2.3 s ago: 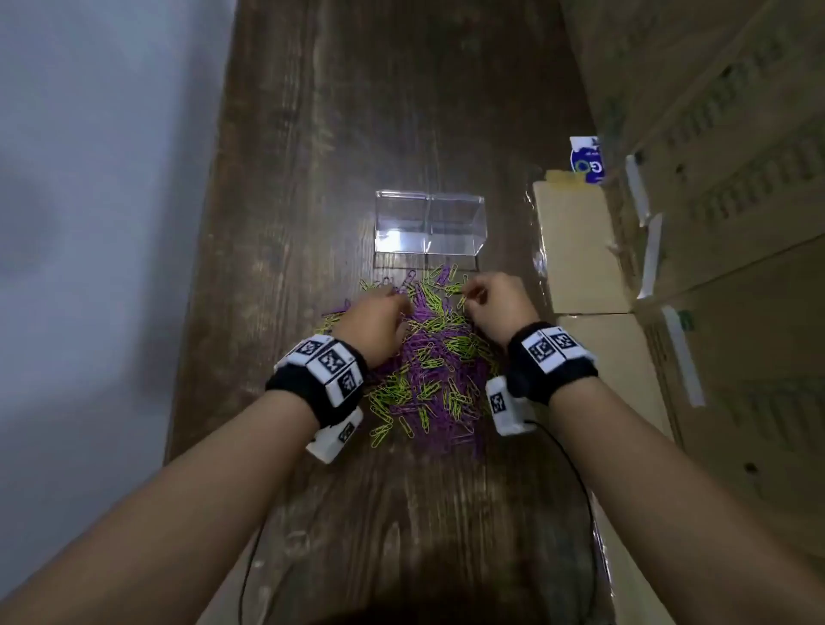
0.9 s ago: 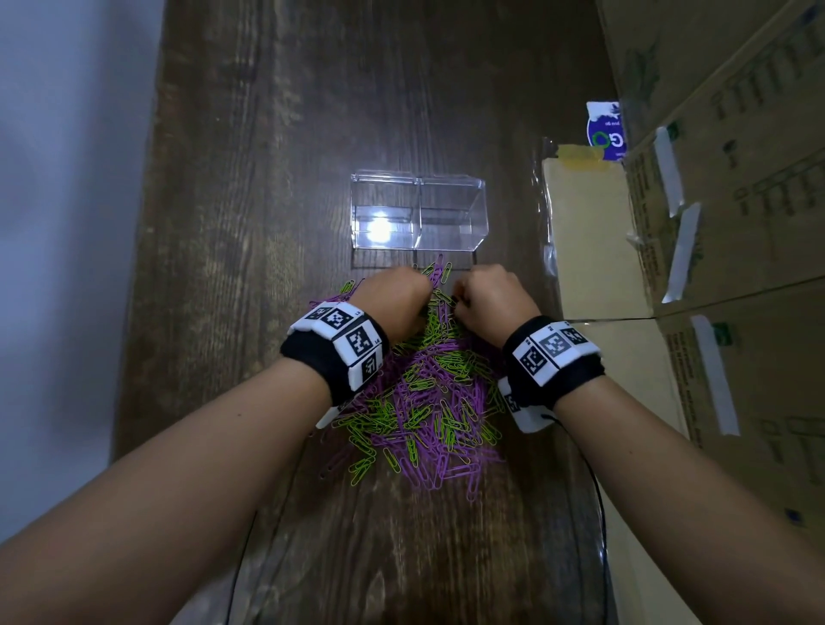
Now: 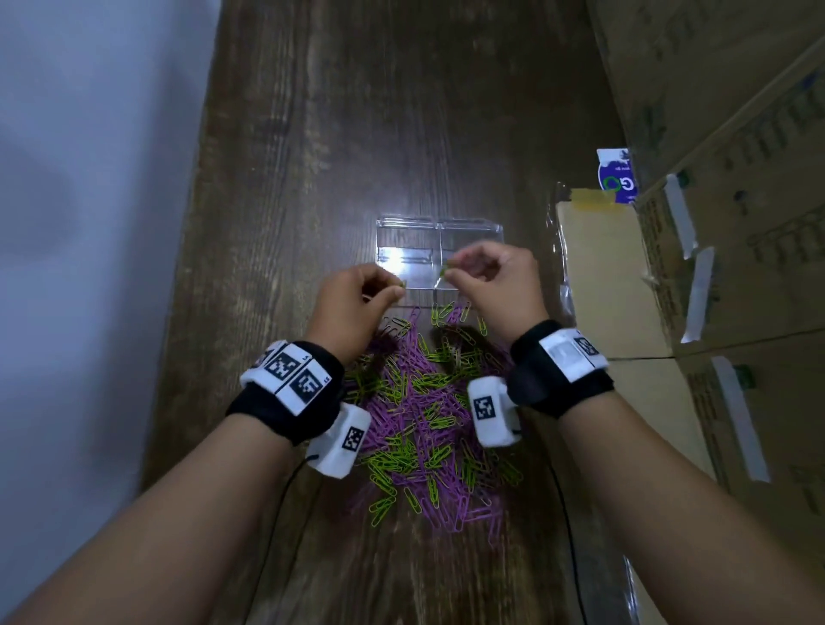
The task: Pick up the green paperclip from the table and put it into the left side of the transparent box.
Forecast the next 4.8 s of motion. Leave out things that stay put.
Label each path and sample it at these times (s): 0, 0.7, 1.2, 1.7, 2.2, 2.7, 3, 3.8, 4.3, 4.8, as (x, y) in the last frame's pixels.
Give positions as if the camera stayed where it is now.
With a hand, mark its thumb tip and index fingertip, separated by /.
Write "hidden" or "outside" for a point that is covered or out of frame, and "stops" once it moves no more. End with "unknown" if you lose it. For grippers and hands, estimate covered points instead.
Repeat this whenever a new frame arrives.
green paperclips: (443, 272) (406, 263) (406, 263) (406, 263) (406, 263) hidden hidden hidden hidden hidden
green paperclips: hidden hidden hidden hidden (442, 302) (412, 257) hidden hidden hidden hidden
left hand: (403, 289)/(402, 290) (430, 332)/(433, 320) (376, 397)/(377, 381) (384, 386)/(379, 385) (373, 338)/(371, 333) (399, 243)/(400, 234) (372, 367)/(385, 343) (368, 391)/(380, 355) (371, 381)/(370, 363) (368, 370)/(369, 368)
right hand: (449, 275)/(451, 268) (441, 347)/(437, 338) (446, 358)/(444, 352) (444, 358)/(447, 357) (445, 310)/(446, 292) (428, 269)/(412, 255) (389, 378)/(384, 349) (404, 378)/(401, 371) (388, 386)/(401, 372) (402, 385)/(409, 377)

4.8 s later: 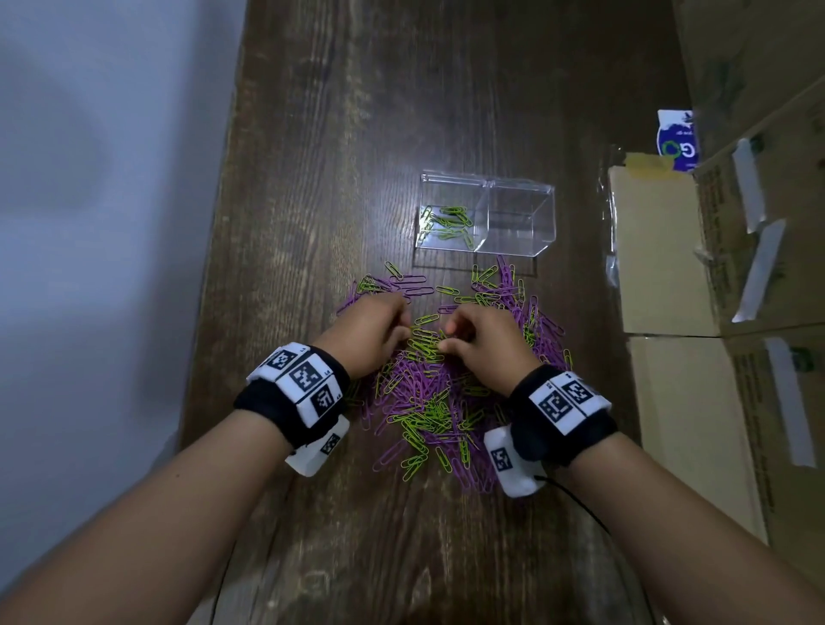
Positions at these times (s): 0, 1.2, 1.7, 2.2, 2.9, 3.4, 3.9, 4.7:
green paperclips: hidden hidden hidden (488, 299) hidden hidden (432, 324) hidden
left hand: (407, 330)/(407, 328) (422, 354)/(416, 327) (426, 352)/(417, 342) (389, 292)/(388, 292) (413, 321)/(396, 309) (416, 325)/(400, 311) (409, 285)/(397, 287) (440, 207)/(431, 168)
right hand: (439, 347)/(448, 339) (440, 355)/(448, 342) (441, 354)/(447, 351) (477, 305)/(478, 295) (426, 326)/(427, 308) (426, 327)/(429, 318) (434, 326)/(443, 329) (456, 203)/(450, 187)

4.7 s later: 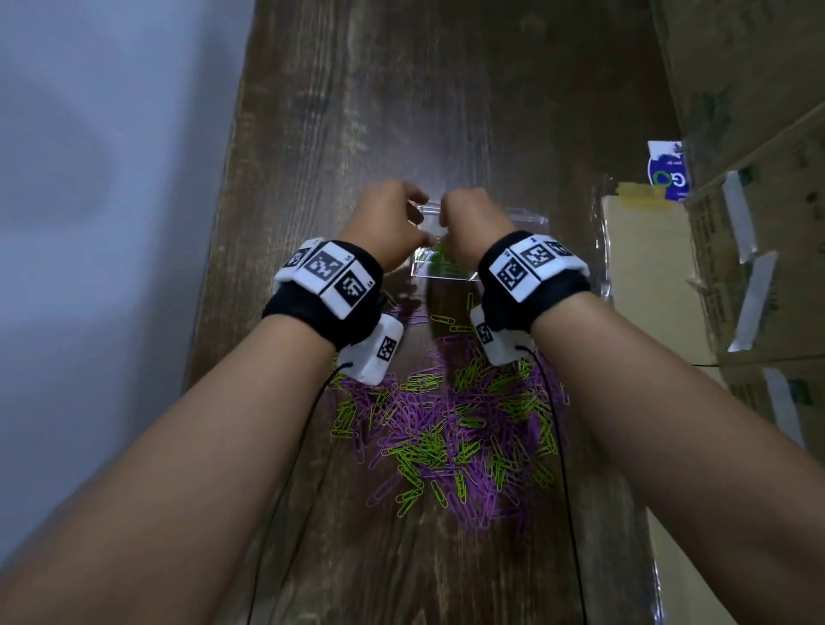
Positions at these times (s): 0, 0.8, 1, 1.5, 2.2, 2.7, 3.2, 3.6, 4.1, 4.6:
green paperclips: hidden hidden hidden hidden (459, 300) (465, 306) (471, 344) hidden hidden hidden
green paperclips: hidden hidden hidden hidden hidden (345, 361) (356, 366) (360, 361) (358, 335) (375, 325)
left hand: (434, 240)/(426, 200) (385, 344)/(378, 336) (365, 312)/(364, 315) (394, 284)/(389, 286) (332, 291)/(332, 294) (332, 366)/(336, 357) (365, 377)/(352, 362) (359, 366)/(346, 356) (359, 342)/(349, 350) (378, 332)/(367, 345)
right hand: (451, 234)/(445, 218) (440, 330)/(443, 322) (474, 297)/(467, 298) (483, 290)/(492, 302) (475, 307)/(472, 293) (475, 304)/(466, 311) (454, 326)/(439, 340) (425, 370)/(423, 370) (437, 377)/(441, 371) (442, 354)/(448, 359)

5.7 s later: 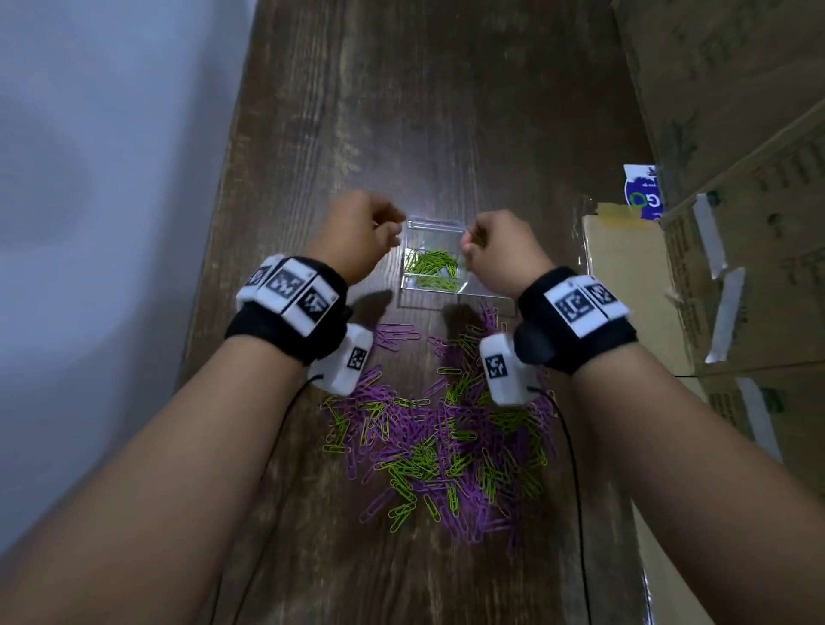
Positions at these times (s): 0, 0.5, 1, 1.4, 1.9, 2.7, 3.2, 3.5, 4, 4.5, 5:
bunch of green paperclips: hidden hidden hidden hidden hidden (396, 405) (372, 419) hidden hidden hidden hidden
bunch of green paperclips: hidden hidden hidden hidden hidden (456, 417) hidden hidden hidden hidden (458, 397)
left hand: (392, 223)/(401, 222) (368, 446)/(373, 393) (374, 388)/(384, 360) (398, 499)/(412, 455) (406, 478)/(397, 464) (390, 405)/(391, 397) (381, 398)/(391, 412) (356, 417)/(369, 435) (385, 461)/(379, 439) (412, 432)/(416, 420) (398, 439)/(393, 430)
right hand: (474, 245)/(461, 250) (393, 397)/(389, 372) (438, 397)/(434, 381) (421, 475)/(418, 445) (426, 459)/(424, 454) (466, 414)/(459, 396) (428, 429)/(439, 430) (404, 453)/(423, 430) (418, 445)/(425, 442) (422, 438)/(423, 429) (453, 405)/(458, 409)

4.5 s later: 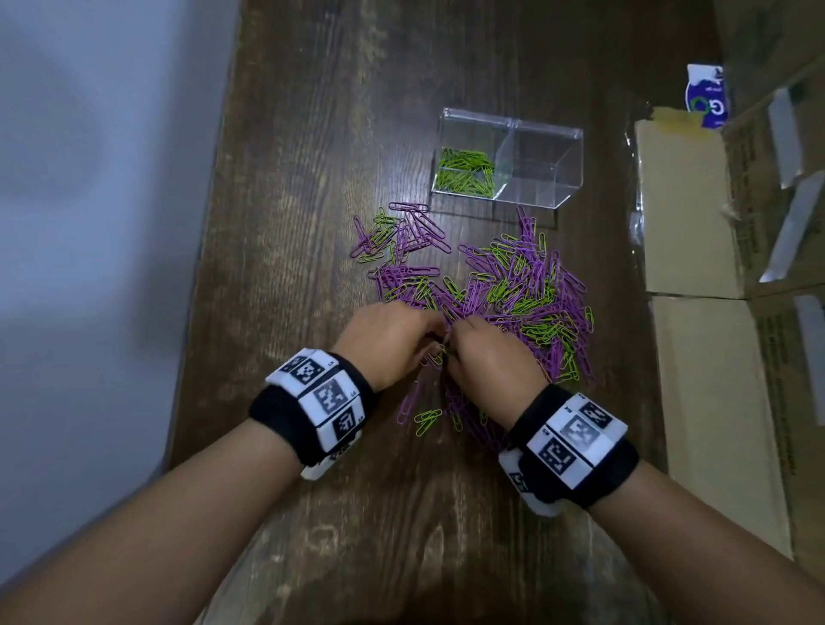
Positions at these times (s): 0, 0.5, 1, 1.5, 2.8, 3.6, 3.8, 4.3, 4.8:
bunch of green paperclips: hidden hidden (400, 283) (427, 142) hidden hidden hidden hidden hidden
bunch of green paperclips: hidden (494, 300) (510, 299) (498, 135) hidden hidden hidden hidden hidden
left hand: (443, 337)/(446, 327) (427, 344)/(422, 335) (418, 289)/(416, 283) (433, 117)/(442, 116) (365, 259)/(371, 258) (375, 217)/(376, 207) (363, 218)/(369, 212) (352, 207)/(374, 220) (379, 247)/(379, 244)
right hand: (451, 346)/(452, 338) (488, 310)/(495, 311) (511, 279)/(506, 291) (498, 87)/(489, 102) (448, 271)/(450, 266) (401, 262)/(397, 244) (411, 252)/(411, 250) (471, 240)/(438, 236) (465, 218)/(446, 219)

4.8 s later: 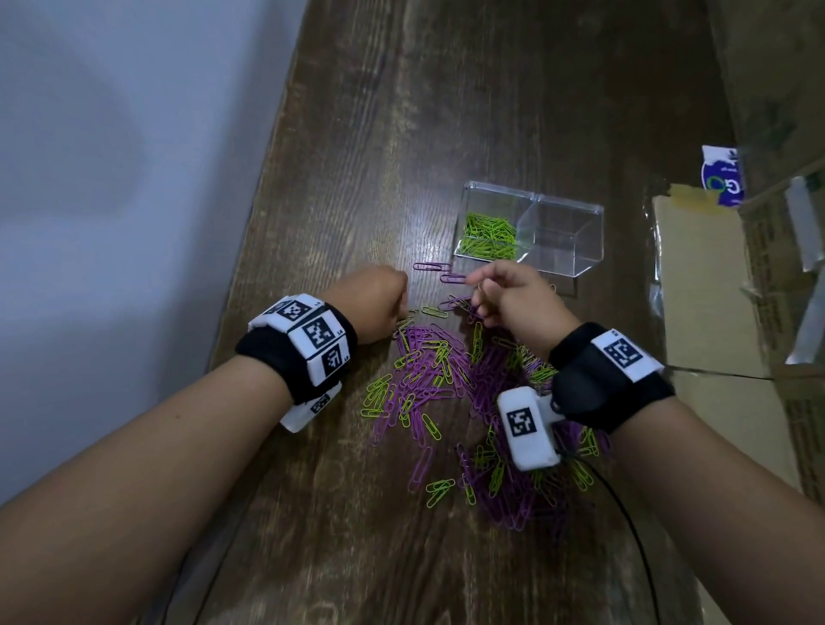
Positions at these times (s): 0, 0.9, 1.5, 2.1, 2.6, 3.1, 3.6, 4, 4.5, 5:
bunch of green paperclips: hidden hidden hidden (368, 278) (348, 348) hidden hidden hidden (384, 335) hidden
bunch of green paperclips: hidden hidden hidden hidden (507, 301) (504, 338) (502, 376) (500, 408) hidden hidden
left hand: (400, 307)/(400, 304) (382, 305)/(386, 294) (401, 319)/(398, 317) (378, 285)/(375, 283) (366, 323)/(360, 334) (384, 420)/(384, 376) (385, 380)/(378, 370) (388, 382)/(379, 375) (388, 352)/(398, 327) (455, 353)/(414, 357)
right hand: (486, 285)/(468, 285) (500, 269)/(485, 265) (442, 279)/(442, 279) (462, 331)/(463, 328) (495, 328)/(501, 300) (445, 418)/(457, 413) (433, 426)/(439, 426) (488, 399)/(495, 393) (454, 346)/(453, 360) (460, 372)/(480, 357)

